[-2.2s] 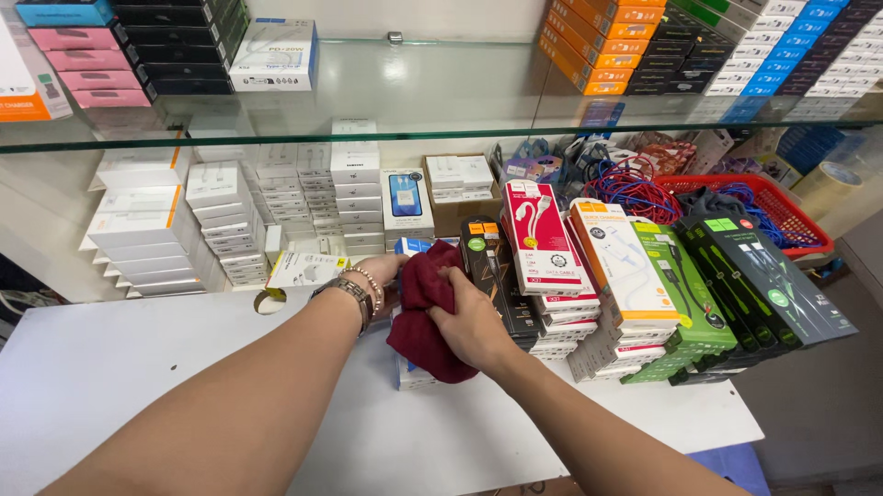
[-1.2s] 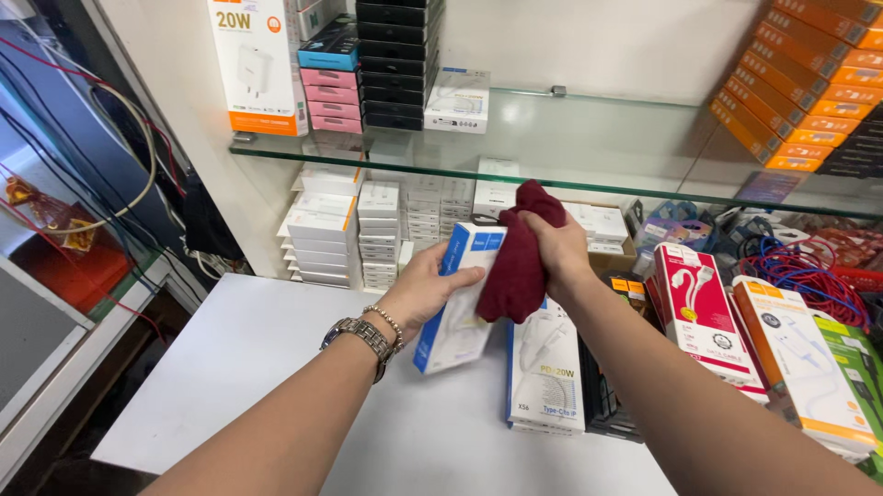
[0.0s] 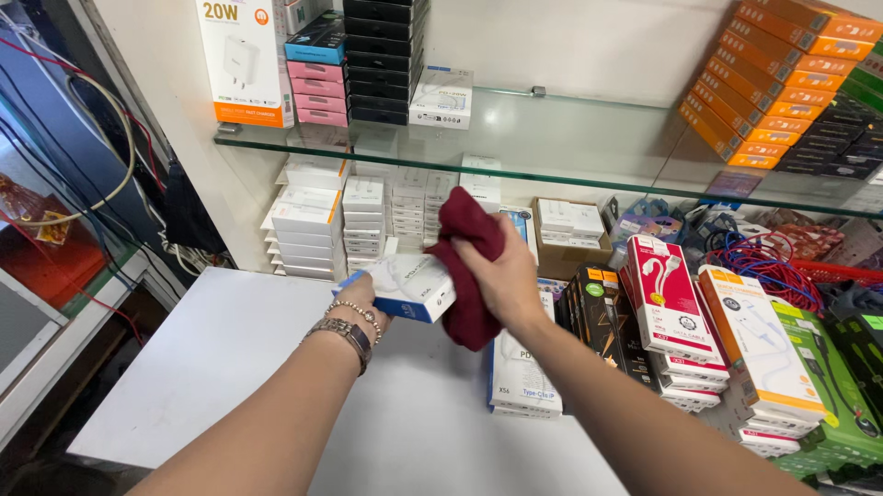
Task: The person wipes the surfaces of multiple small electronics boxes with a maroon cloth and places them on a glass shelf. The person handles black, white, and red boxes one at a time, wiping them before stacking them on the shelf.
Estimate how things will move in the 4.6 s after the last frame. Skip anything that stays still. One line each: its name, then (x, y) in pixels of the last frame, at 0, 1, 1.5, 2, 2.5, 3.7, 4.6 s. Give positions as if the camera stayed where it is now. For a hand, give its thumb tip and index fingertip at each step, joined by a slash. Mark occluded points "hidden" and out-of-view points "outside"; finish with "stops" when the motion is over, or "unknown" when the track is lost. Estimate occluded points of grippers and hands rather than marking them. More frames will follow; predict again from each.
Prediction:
maroon cloth: (466, 271) (495, 287) (515, 252) (495, 314) (428, 243) (457, 394) (457, 394)
white and blue cable box: (404, 285) (440, 252) (471, 272) (436, 253) (458, 326) (432, 229) (452, 67)
left hand: (366, 272)/(374, 275) (403, 190)/(411, 205) (436, 223)/(434, 244) (398, 213)/(421, 224) (401, 203)/(436, 211) (420, 181)/(410, 177) (443, 121)/(428, 94)
right hand: (455, 244)/(472, 225) (472, 235)/(453, 253) (518, 193)/(465, 212) (481, 239)/(457, 249) (415, 236)/(435, 208) (462, 259)/(453, 251) (477, 91)/(481, 82)

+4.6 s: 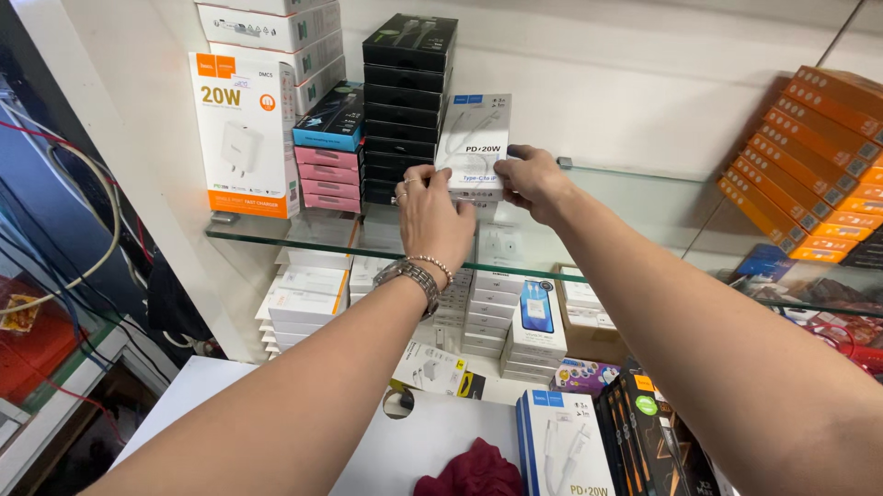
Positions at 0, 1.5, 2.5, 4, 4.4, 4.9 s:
maroon cloth: (472, 473) (472, 473) outside (466, 391) (462, 350) (470, 484)
white and blue cable box: (472, 145) (480, 179) stops
white and blue cable box: (566, 448) (561, 454) (412, 366) (385, 361) (415, 358) (428, 372)
left hand: (462, 205)/(445, 174) (543, 377)/(515, 370) (424, 339)/(404, 322) (349, 330)/(358, 333) (385, 374)/(390, 373) (391, 342)/(402, 338)
right hand: (497, 166)/(499, 154) (593, 378)/(584, 391) outside/(438, 462) (455, 370)/(468, 344) (461, 333)/(469, 315) (463, 426)/(481, 397)

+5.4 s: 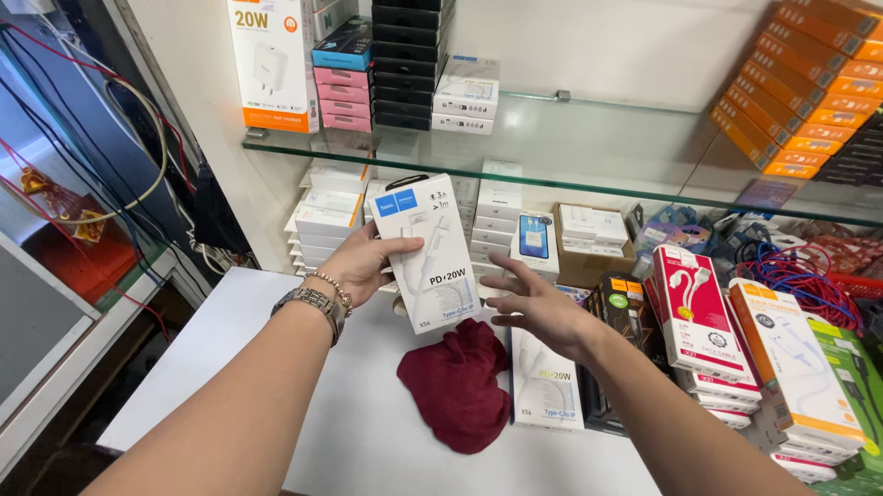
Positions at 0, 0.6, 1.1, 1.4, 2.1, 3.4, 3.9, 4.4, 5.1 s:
maroon cloth: (457, 384) (457, 384) (457, 384) (457, 384) (457, 384) (457, 384) (457, 384) (444, 288) (465, 237)
white and blue cable box: (425, 254) (496, 110) (476, 52) (472, 62) (473, 68) stops
white and blue cable box: (546, 375) (546, 375) (546, 375) (546, 375) (546, 375) (544, 360) (417, 286) (401, 299) (447, 318)
left hand: (419, 241)/(410, 222) (448, 159)/(441, 140) (454, 93)/(438, 77) (470, 118)/(448, 86) (473, 158)/(455, 93) (530, 320)/(520, 332) (415, 258)/(412, 261) (388, 244)/(407, 255) (461, 282)/(460, 243)
right hand: (503, 301)/(490, 265) (517, 149)/(517, 145) (500, 81)/(499, 88) (494, 87)/(498, 94) (489, 90)/(510, 82) (559, 345)/(556, 356) (480, 323)/(494, 297) (438, 290)/(456, 254) (458, 203)/(477, 197)

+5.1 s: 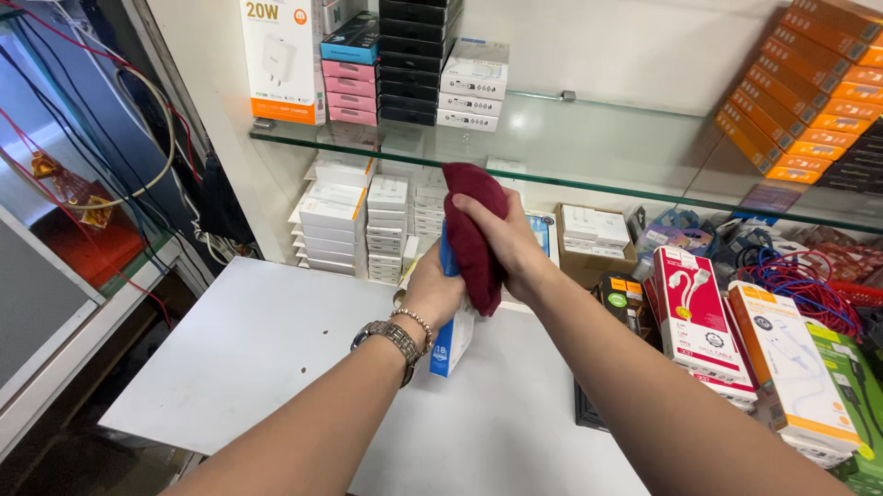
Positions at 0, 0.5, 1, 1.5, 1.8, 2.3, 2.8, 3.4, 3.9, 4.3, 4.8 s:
maroon cloth: (473, 234) (500, 259) (533, 296) (534, 272) (519, 256) (523, 256) (516, 296) (504, 409) stops
white and blue cable box: (453, 314) (459, 291) (453, 226) (441, 270) (465, 287) (529, 327) (474, 276) (448, 304) (511, 198) (510, 76) (493, 42)
left hand: (468, 279)/(468, 240) (477, 294)/(479, 253) (440, 199)/(441, 188) (404, 262)/(414, 263) (430, 283)/(440, 282) (523, 245)/(520, 251) (452, 222)/(447, 231) (423, 262)/(392, 266) (482, 236)/(462, 217) (473, 120)/(458, 108) (473, 76)/(451, 81)
right hand: (468, 200)/(487, 196) (483, 216)/(500, 209) (563, 242)/(565, 247) (577, 215)/(568, 216) (524, 228)/(549, 216) (523, 251)/(548, 248) (522, 265)/(523, 256) (506, 299)/(488, 316) (521, 249)/(517, 220) (530, 109)/(529, 103) (514, 74)/(530, 55)

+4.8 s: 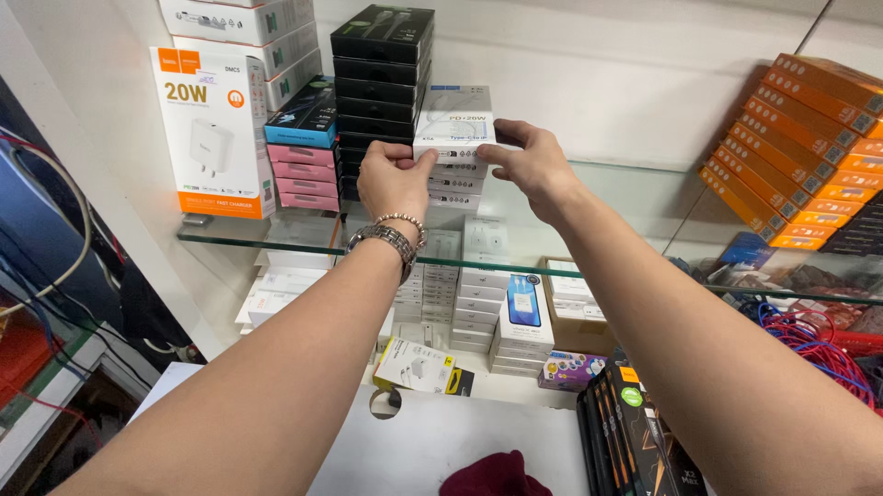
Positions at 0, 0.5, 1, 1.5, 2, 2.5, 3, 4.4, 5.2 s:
white and blue cable box: (455, 118) (454, 122) (448, 135) stops
stack of black cable boxes: (637, 434) (637, 434) (637, 434) (637, 434) (646, 471) (637, 452) (624, 450) (473, 435) (470, 423)
left hand: (434, 154)/(410, 158) (435, 154)/(430, 176) (536, 212)/(534, 233) (604, 339)/(580, 348) (608, 386)/(578, 397) (626, 419)/(577, 431) (621, 450)/(598, 458) (449, 410)/(416, 406) (625, 427)/(602, 457)
right hand: (481, 152)/(496, 126) (473, 150)/(484, 122) (569, 220)/(576, 205) (676, 335)/(652, 337) (678, 414)/(665, 456) outside outside (516, 492)/(515, 477) outside

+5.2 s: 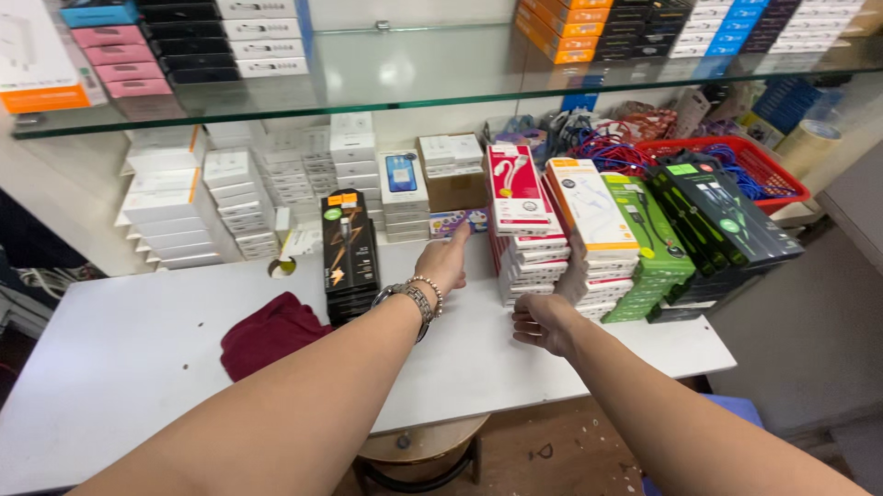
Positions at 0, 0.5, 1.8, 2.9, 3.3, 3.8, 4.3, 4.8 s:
stack of red and white cable boxes: (521, 209) (537, 206) (411, 225) stops
box stack with orange and white top box: (590, 223) (590, 223) (590, 223) (589, 228) (581, 225) (516, 228) (484, 226) (484, 226)
left hand: (467, 224)/(465, 260) (508, 195)/(517, 217) (383, 234)/(432, 248) (544, 235)/(569, 264) (536, 236)/(578, 261) (481, 271)/(494, 279) (502, 311)/(504, 330) (622, 261)/(616, 283)
right hand: (517, 305)/(515, 310) (530, 303)/(531, 295) (472, 273)/(458, 291) (598, 316)/(589, 313) (600, 304)/(588, 302) (538, 309)/(524, 301) (593, 319)/(578, 315) (812, 289)/(753, 293)

